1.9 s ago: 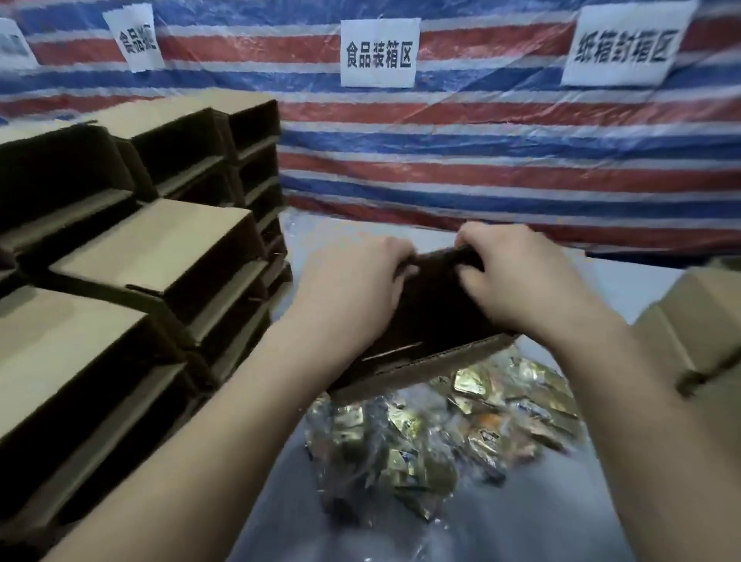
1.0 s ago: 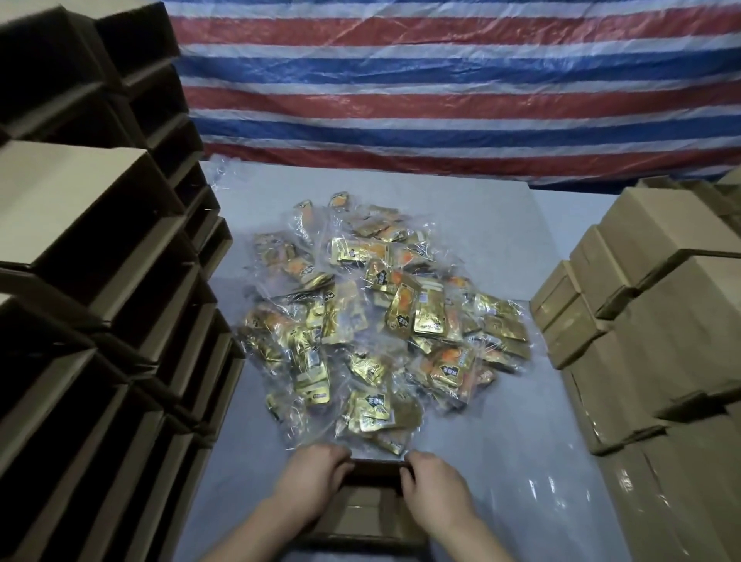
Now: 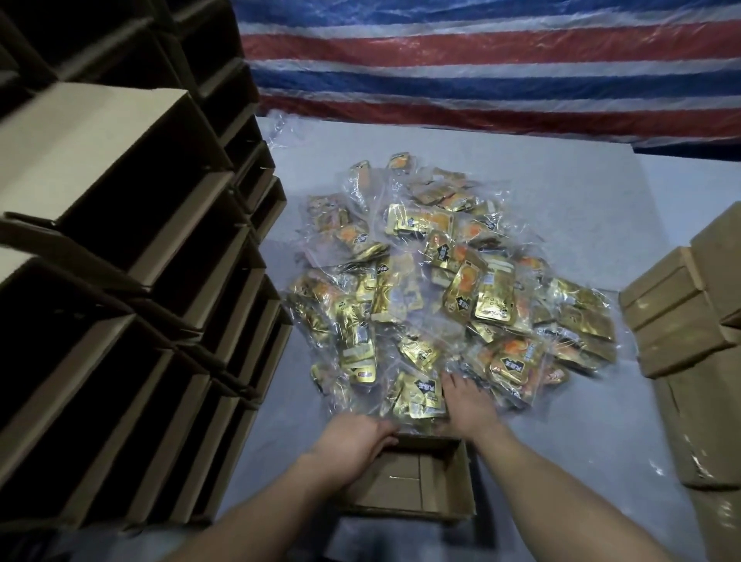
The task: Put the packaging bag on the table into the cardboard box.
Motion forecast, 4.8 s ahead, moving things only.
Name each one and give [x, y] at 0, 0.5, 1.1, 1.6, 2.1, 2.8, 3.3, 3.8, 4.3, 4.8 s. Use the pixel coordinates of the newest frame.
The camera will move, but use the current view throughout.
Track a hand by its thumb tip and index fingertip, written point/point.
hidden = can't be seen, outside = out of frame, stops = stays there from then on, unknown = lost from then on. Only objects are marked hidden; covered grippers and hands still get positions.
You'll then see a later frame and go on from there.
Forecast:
open cardboard box: [405, 477] [410, 472] [404, 512] [404, 512] [407, 492] [410, 480] [411, 483] [410, 487] stops
clear bag of gold snack packets: [423, 397] [457, 372] [487, 339] [456, 413] [413, 460] [391, 474] [396, 484] [391, 478] [403, 485] [403, 485]
left hand: [397, 431]/[393, 428] [416, 428]/[404, 409] [455, 306]/[468, 329] [387, 410]/[388, 393] [373, 440]/[381, 442] [379, 424]/[382, 437] [383, 428]/[385, 435] [381, 432]/[387, 433] [379, 432]/[384, 444] [376, 433]/[381, 442]
right hand: [437, 428]/[442, 368] [466, 379]/[459, 374] [494, 313]/[456, 315] [446, 413]/[447, 383] [416, 475]/[400, 445] [377, 493]/[391, 455] [417, 494]/[412, 492] [375, 485]/[396, 492] [426, 420]/[433, 401] [412, 435]/[415, 374]

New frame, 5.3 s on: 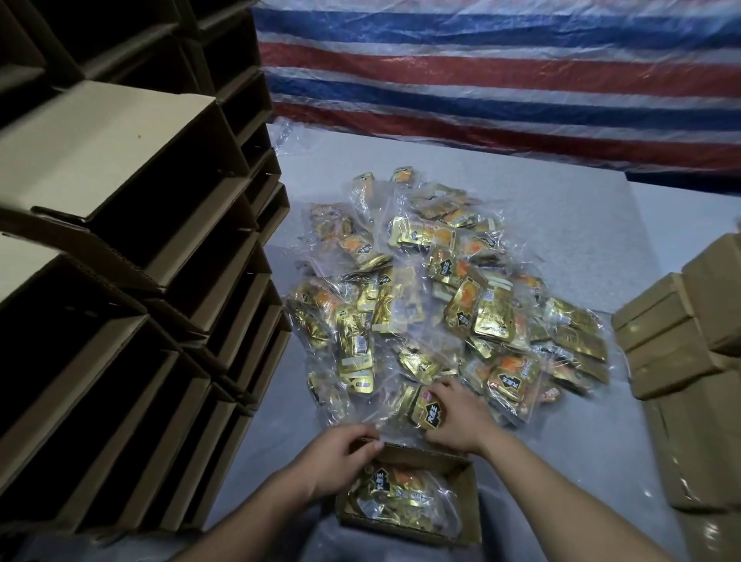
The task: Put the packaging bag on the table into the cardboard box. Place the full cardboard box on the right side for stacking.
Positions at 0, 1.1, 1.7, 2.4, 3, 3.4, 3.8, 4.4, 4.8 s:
open cardboard box: [409, 495] [406, 497] [415, 503] [409, 498] [414, 497] [419, 497] [467, 502] [629, 454] [620, 448]
clear bag of gold snack packets: [423, 408] [479, 409] [379, 481] [395, 479] [395, 476] [566, 452] stops
left hand: [382, 442]/[384, 442] [384, 435]/[385, 443] [382, 441]/[383, 444] [384, 437]/[389, 438] [385, 439]/[395, 445] [391, 442]/[386, 428] [432, 435]/[429, 446] [572, 402]/[556, 414] [606, 385]/[607, 344]
right hand: [422, 434]/[422, 385] [464, 426]/[456, 403] [409, 493]/[390, 484] [394, 506]/[391, 473] [389, 502]/[409, 500] [450, 461]/[464, 450] [522, 477]/[508, 491] [660, 468]/[651, 462] [658, 453]/[650, 453]

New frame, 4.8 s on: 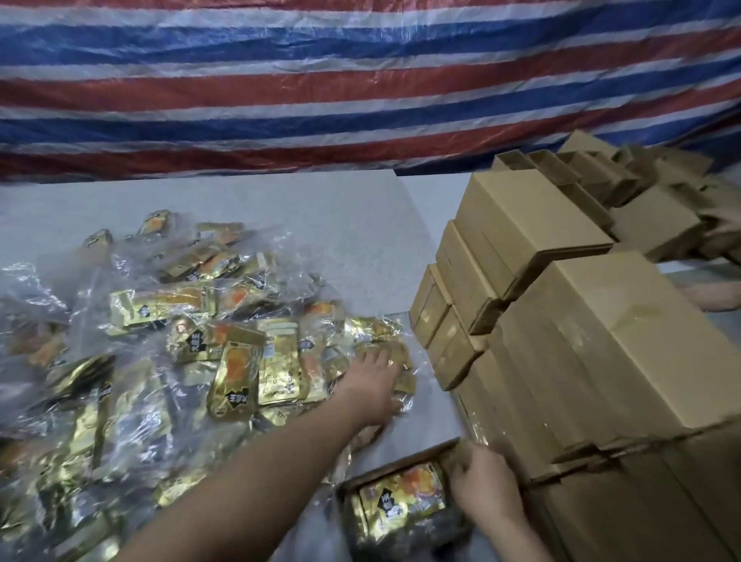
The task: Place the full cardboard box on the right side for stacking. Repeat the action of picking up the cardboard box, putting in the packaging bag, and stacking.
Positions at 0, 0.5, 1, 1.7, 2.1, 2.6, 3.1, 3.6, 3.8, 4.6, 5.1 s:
open cardboard box: [405, 504] [405, 445] [388, 357] [364, 307] [352, 311] [294, 371] stops
clear bag of gold snack packets: [316, 455] [316, 455] [316, 455] [316, 455] [316, 455] [316, 455] [316, 455] [316, 455] [316, 455] [316, 455] [310, 491]
clear bag of gold snack packets: [280, 363] [280, 363] [221, 395] [218, 406] [226, 396] [234, 391] stops
clear bag of gold snack packets: [379, 353] [349, 348] [300, 367] [299, 357] [289, 357] hidden hidden hidden hidden [289, 386] [289, 386]
clear bag of gold snack packets: [235, 378] [235, 378] [162, 393] [161, 394] [174, 390] stops
left hand: [405, 402]/[398, 355] [366, 391]/[364, 348] [298, 420]/[310, 374] [307, 428]/[309, 376] [276, 435]/[279, 391] outside/[9, 496] unknown
right hand: [456, 463]/[452, 464] [438, 392]/[435, 398] [430, 326]/[426, 324] [393, 273]/[404, 268] [367, 297]/[378, 284] [85, 431]/[52, 461] outside outside unknown

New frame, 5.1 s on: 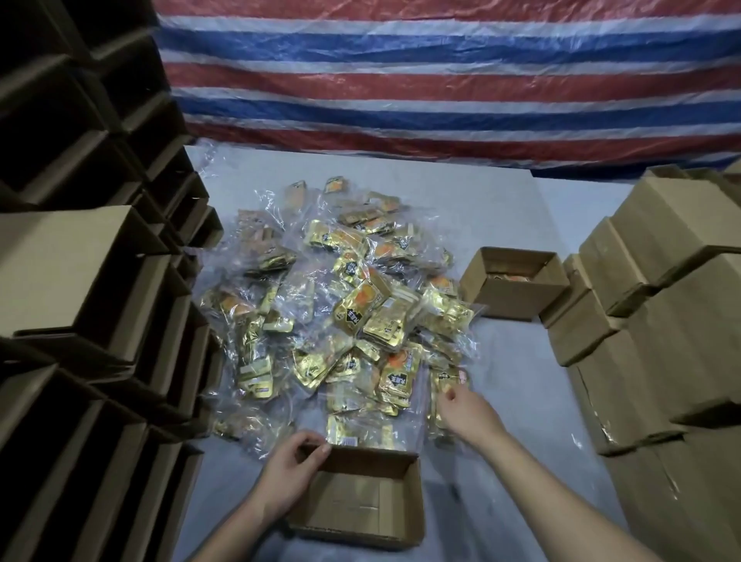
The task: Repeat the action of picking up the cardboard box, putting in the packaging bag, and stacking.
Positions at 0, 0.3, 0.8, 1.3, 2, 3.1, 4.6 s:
open cardboard box: [357, 496] [360, 495] [364, 500] [369, 499] [372, 494] [371, 499] [371, 491]
clear bag of gold snack packets: [446, 400] [447, 404] [469, 402] [389, 442] [348, 507] stops
clear bag of gold snack packets: [390, 319] [390, 319] [390, 319] [390, 319] [390, 319] [390, 319] [401, 338]
left hand: [326, 451]/[326, 454] [330, 444]/[330, 447] [331, 448]/[331, 449] [317, 437]/[325, 456] [317, 439]/[327, 458] [316, 444]/[328, 461] [321, 450]/[328, 458]
right hand: [438, 394]/[441, 407] [429, 387]/[472, 375] [454, 398]/[455, 397] [383, 480]/[369, 422] [360, 517]/[340, 479] [386, 359]/[385, 375] [407, 326]/[405, 333]

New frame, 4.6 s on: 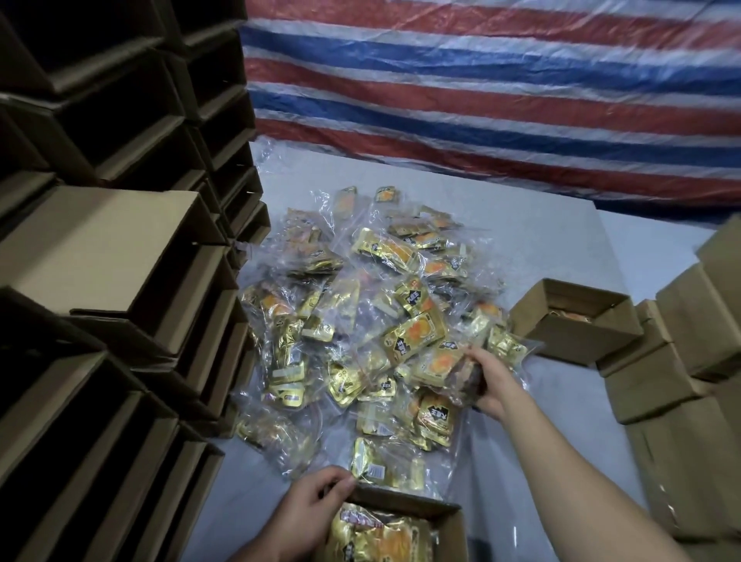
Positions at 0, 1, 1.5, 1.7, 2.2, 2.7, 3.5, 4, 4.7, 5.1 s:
open cardboard box: [394, 530] outside outside outside outside outside outside outside [671, 441] [643, 395]
clear bag of gold snack packets: [446, 365] [493, 379] [436, 474] [393, 539] [364, 540] [360, 549] [583, 356] stops
clear bag of gold snack packets: [504, 345] [504, 345] [504, 345] [504, 345] [504, 345] [504, 345] [504, 345] [504, 345] [504, 349] [479, 339]
left hand: [352, 479]/[358, 489] [356, 472]/[361, 489] [353, 471]/[358, 490] [348, 475]/[358, 492] [351, 474]/[352, 500] [353, 473]/[354, 501] [360, 493]/[366, 503] [482, 506]/[487, 526] [526, 385]/[538, 361] [506, 390]/[493, 362]
right hand: [456, 354]/[452, 361] [479, 377]/[476, 375] [431, 520]/[405, 473] outside/[357, 500] outside/[359, 516] outside [454, 534]/[452, 527] [586, 547]/[580, 546] [620, 427]/[625, 410] [626, 387]/[624, 382]

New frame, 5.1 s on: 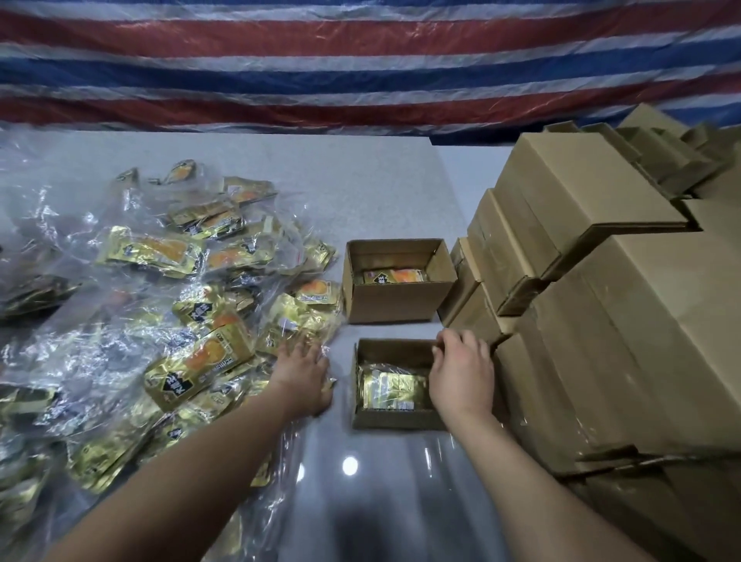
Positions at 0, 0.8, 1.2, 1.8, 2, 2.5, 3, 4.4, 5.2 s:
open cardboard box: [405, 384] [388, 323] [385, 325] [297, 360] stops
left hand: [337, 381]/[326, 349] [331, 385]/[323, 348] [304, 386]/[318, 358] [5, 411]/[27, 391] outside outside outside outside outside
right hand: [441, 347]/[441, 340] [419, 291]/[440, 283] [422, 291]/[440, 282] [179, 390]/[178, 388] [27, 364]/[8, 363] outside outside outside [186, 440]/[279, 394]

